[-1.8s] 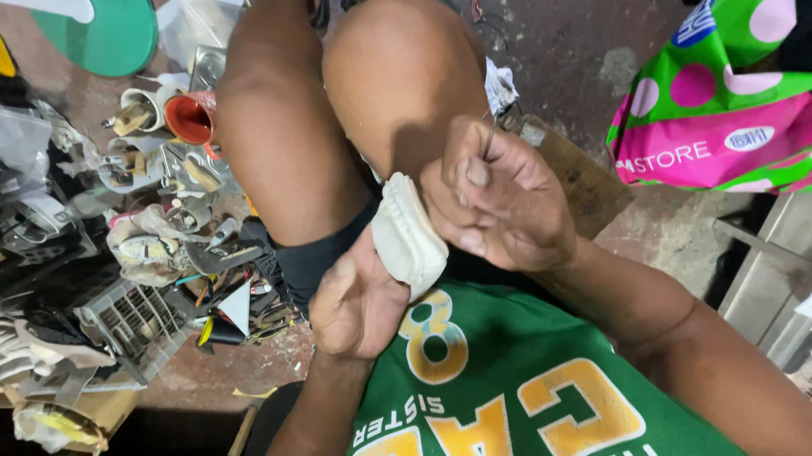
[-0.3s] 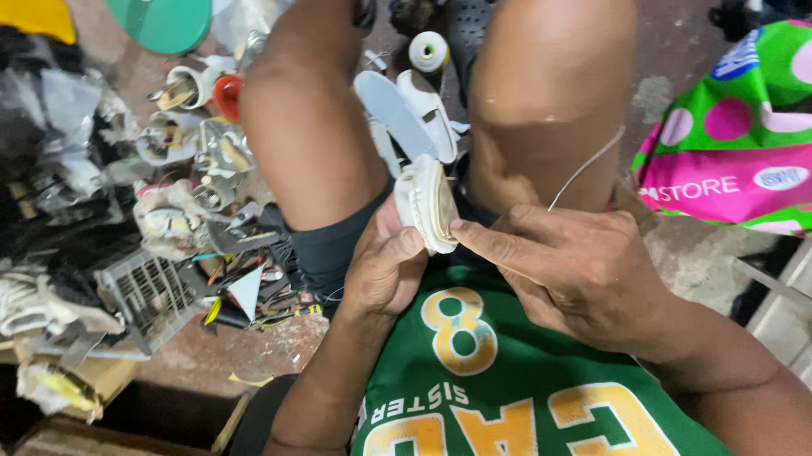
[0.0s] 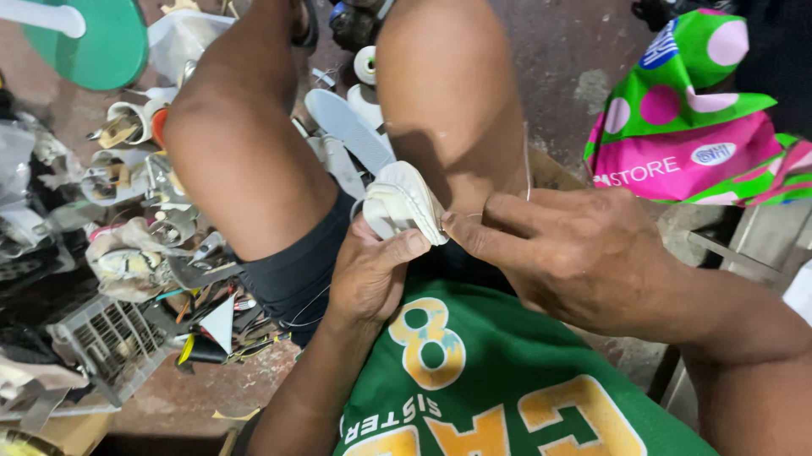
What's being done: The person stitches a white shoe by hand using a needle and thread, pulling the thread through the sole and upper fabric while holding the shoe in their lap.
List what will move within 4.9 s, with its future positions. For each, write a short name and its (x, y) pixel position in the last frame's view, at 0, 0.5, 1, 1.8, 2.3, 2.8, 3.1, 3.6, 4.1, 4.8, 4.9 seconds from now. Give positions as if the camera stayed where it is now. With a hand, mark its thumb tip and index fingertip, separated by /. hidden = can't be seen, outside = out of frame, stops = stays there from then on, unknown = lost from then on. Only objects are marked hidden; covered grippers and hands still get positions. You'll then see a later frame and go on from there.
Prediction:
small white loafer shoe: (401, 205) (413, 202) (413, 206) (422, 203) (422, 199) (419, 197) (415, 196) (414, 199) (414, 200) (412, 210) (380, 205)
hooked stitching awl: (459, 220) (480, 224) (490, 226) (561, 193) (563, 181) (525, 186) (517, 183) (501, 186) (543, 177) (598, 165) (583, 189)
length of white thread: (527, 165) (528, 175) (309, 312) (305, 274) (374, 248) (285, 280) (287, 287) (284, 286) (289, 286) (524, 176) (523, 179)
left hand: (425, 241)/(425, 210) (462, 237)/(456, 216) (424, 223)/(433, 200) (218, 312)/(225, 312) (372, 250)/(363, 245) (396, 226)/(410, 220) (410, 221)/(434, 208) (420, 224)/(435, 225) (414, 228)/(432, 210) (384, 251)/(395, 239) (368, 250)/(364, 235)
right hand: (497, 259)/(456, 225) (514, 251)/(489, 220) (521, 252)/(489, 214) (547, 197)/(523, 180) (548, 188)/(528, 173) (544, 202)/(519, 178) (550, 202)/(532, 187) (530, 197)/(516, 191) (509, 205)/(522, 190) (558, 166)/(626, 173) (557, 189)/(621, 193)

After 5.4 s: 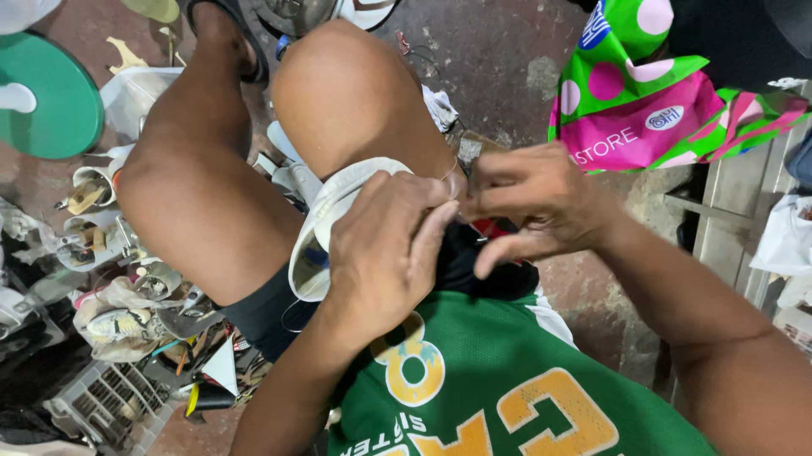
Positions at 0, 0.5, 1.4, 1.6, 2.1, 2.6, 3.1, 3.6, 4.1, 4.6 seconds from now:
small white loafer shoe: (334, 215) (334, 215) (334, 215) (334, 215) (361, 248) (368, 245) (365, 239) (353, 258) (365, 242) (360, 247)
hooked stitching awl: (527, 181) (520, 180) hidden hidden (444, 224) (453, 175) (449, 184) (444, 194) (451, 179) (440, 186)
length of white thread: (454, 177) (465, 214) (538, 66) (450, 234) (317, 243) hidden hidden hidden hidden hidden
left hand: (449, 206)/(444, 188) (454, 241)/(470, 180) (499, 239)/(436, 131) (496, 242)/(438, 123) (326, 283)/(299, 249) (338, 292)/(307, 274) (299, 297)/(268, 272) (262, 274)/(280, 281) (304, 272)/(296, 268) (326, 289)/(305, 316)
right hand: (464, 263)/(475, 207) (488, 196)/(492, 189) (640, 73)/(618, 51) (506, 200)/(490, 167) (426, 267)/(382, 189) (416, 190)/(394, 145) (417, 184)/(401, 135) (391, 197)/(370, 141) (413, 195)/(395, 142) (403, 208)/(384, 157)

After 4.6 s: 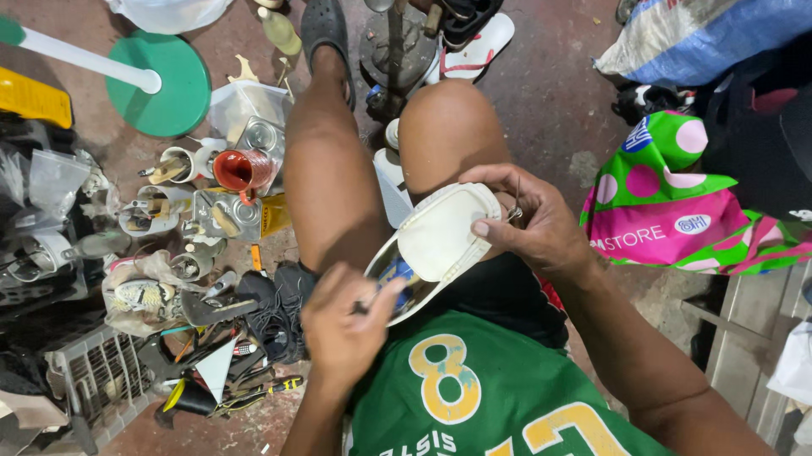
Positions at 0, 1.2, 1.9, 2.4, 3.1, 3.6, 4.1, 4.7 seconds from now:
small white loafer shoe: (434, 250) (452, 234) (421, 247) (427, 253) (436, 262) (417, 244) (394, 241) (390, 240)
hooked stitching awl: (514, 214) (511, 218) (482, 223) (551, 167) (506, 177) (493, 189) (468, 239) (422, 275)
length of white thread: hidden (337, 294) (460, 232) (479, 222) (483, 228) (517, 179) (510, 188) (486, 208)
left hand: (382, 287)/(357, 306) (422, 259)/(413, 280) (411, 274)/(408, 281) (411, 282)/(417, 269) (418, 283)/(424, 292) (406, 282)/(378, 226) (354, 261)/(379, 206) (375, 271)/(378, 204)
right hand: (478, 226)/(468, 181) (479, 243)/(471, 180) (459, 261)/(466, 229) (536, 193)/(524, 212) (497, 188)/(500, 214) (497, 207)/(472, 239) (481, 234)/(462, 207) (436, 285)/(406, 262)

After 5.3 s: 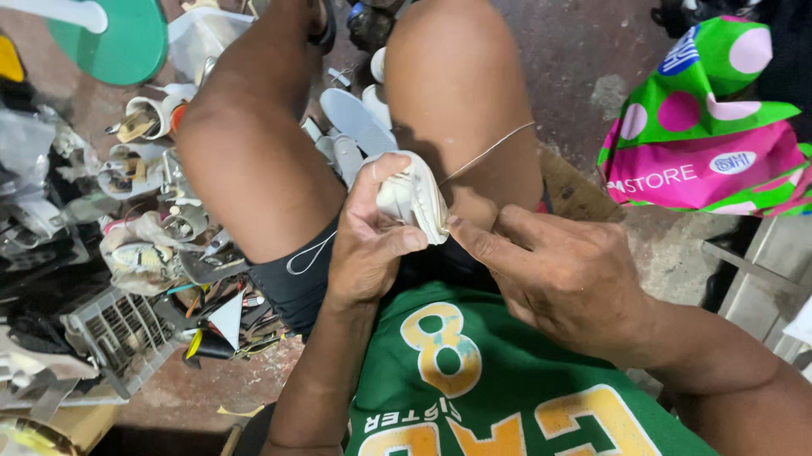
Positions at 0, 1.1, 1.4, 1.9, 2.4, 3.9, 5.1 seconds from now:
small white loafer shoe: (410, 199) (429, 191) (428, 191) (433, 196) (427, 193) (427, 200) (406, 208)
hooked stitching awl: (452, 228) (519, 211) (576, 202) (597, 198) (572, 198) (534, 201) (577, 223)
length of white thread: (488, 149) (370, 189) (314, 261) (397, 250) (401, 241) (524, 142) (528, 201)
left hand: (428, 238)/(408, 161) (389, 212)/(397, 188) (215, 295)/(237, 307) (389, 267)/(362, 240) (365, 230)/(379, 228) (419, 230)/(451, 205) (524, 236)/(535, 210)
right hand: (495, 261)/(454, 223) (544, 228)/(529, 203) (556, 211)/(543, 194) (582, 212)/(557, 195) (586, 215)/(556, 184) (546, 214)/(545, 200) (552, 227)/(610, 225)

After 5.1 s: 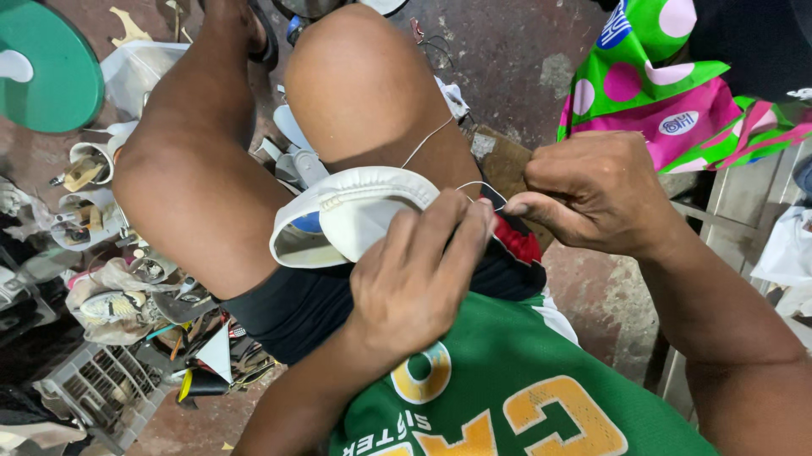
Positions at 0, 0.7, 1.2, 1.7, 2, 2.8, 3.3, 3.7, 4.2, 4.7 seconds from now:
small white loafer shoe: (353, 215) (353, 215) (353, 215) (353, 215) (353, 215) (372, 201) (357, 203) (354, 204) (364, 196) (364, 200)
hooked stitching awl: (533, 200) (478, 196) (547, 199) (518, 188) (504, 183) (477, 185) (473, 179) (468, 180) (477, 172) (474, 168)
length of white thread: (480, 186) (399, 198) (473, 229) (521, 156) (482, 225) (369, 250) (365, 247) (355, 256) (375, 244) (277, 277)
left hand: (478, 222)/(481, 195) (346, 201)/(324, 114) (501, 262)/(489, 145) (508, 254)/(474, 135) (513, 238)/(478, 126) (372, 252)/(360, 241) (382, 247)/(361, 236) (375, 251)/(353, 233) (355, 234)/(357, 238) (213, 298)/(212, 324)
right hand: (509, 208)/(565, 197) (442, 222)/(449, 218) (492, 228)/(500, 208) (725, 6)/outside (523, 198)/(507, 166) (442, 219)/(432, 141) (431, 206)/(431, 131) (422, 204)/(422, 125) (436, 207)/(433, 133) (432, 198)/(429, 133)

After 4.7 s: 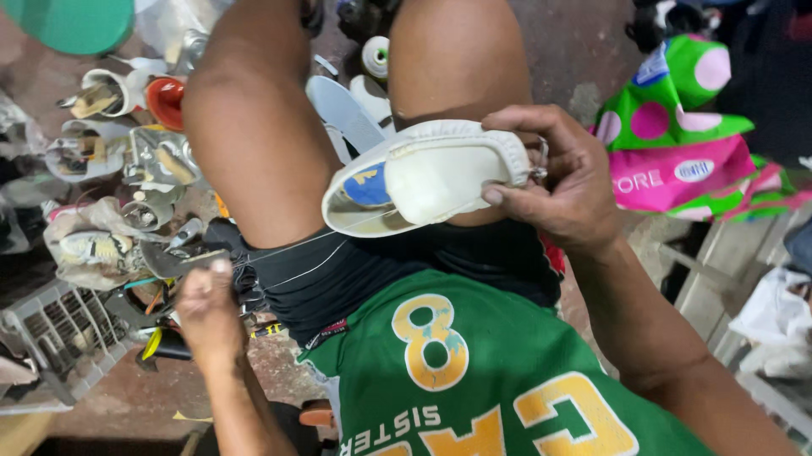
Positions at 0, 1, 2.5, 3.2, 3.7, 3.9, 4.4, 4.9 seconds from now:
small white loafer shoe: (426, 179) (407, 182) (426, 209) (391, 194) (385, 196) (393, 197) (391, 179) (412, 159)
hooked stitching awl: (539, 167) (546, 196) hidden hidden (515, 254) (431, 266) (440, 234) (494, 204)
length of white thread: (289, 248) (488, 161) hidden (470, 203) (526, 134) stops
left hand: (218, 258)/(213, 285) (372, 195)/(365, 224) (412, 219)/(414, 220) (347, 216)/(393, 132) (345, 240)/(404, 125) (358, 247)/(408, 129) (397, 238)/(403, 132) (481, 218)/(473, 191)
right hand: (489, 190)/(499, 125) (517, 239)/(538, 108) (463, 210)/(511, 216) (564, 141)/(499, 136) (496, 252)/(475, 226) (450, 274)/(411, 246) (476, 265)/(436, 225) (526, 240)/(499, 206)

